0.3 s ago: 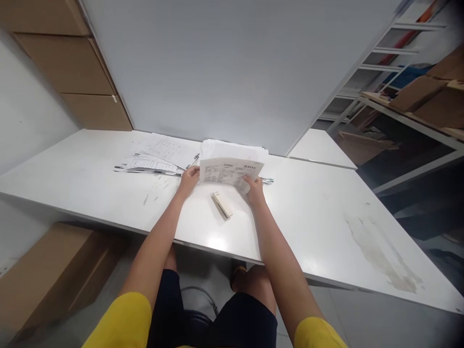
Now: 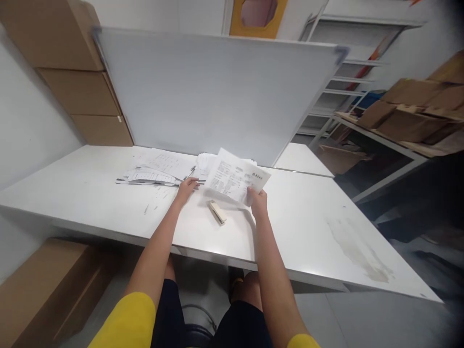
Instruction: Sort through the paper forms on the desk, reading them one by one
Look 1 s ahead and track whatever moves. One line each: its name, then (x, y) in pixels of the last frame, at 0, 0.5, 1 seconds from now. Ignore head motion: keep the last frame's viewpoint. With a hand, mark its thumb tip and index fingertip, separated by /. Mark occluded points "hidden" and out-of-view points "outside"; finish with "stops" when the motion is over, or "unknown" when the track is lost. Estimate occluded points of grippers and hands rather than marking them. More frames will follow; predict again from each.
printed paper form: (235, 179) (245, 222) (240, 238)
left hand: (196, 182)/(198, 180) (215, 206)/(220, 198) (217, 205)/(214, 195)
right hand: (249, 186)/(249, 184) (252, 226)/(252, 223) (254, 230)/(253, 228)

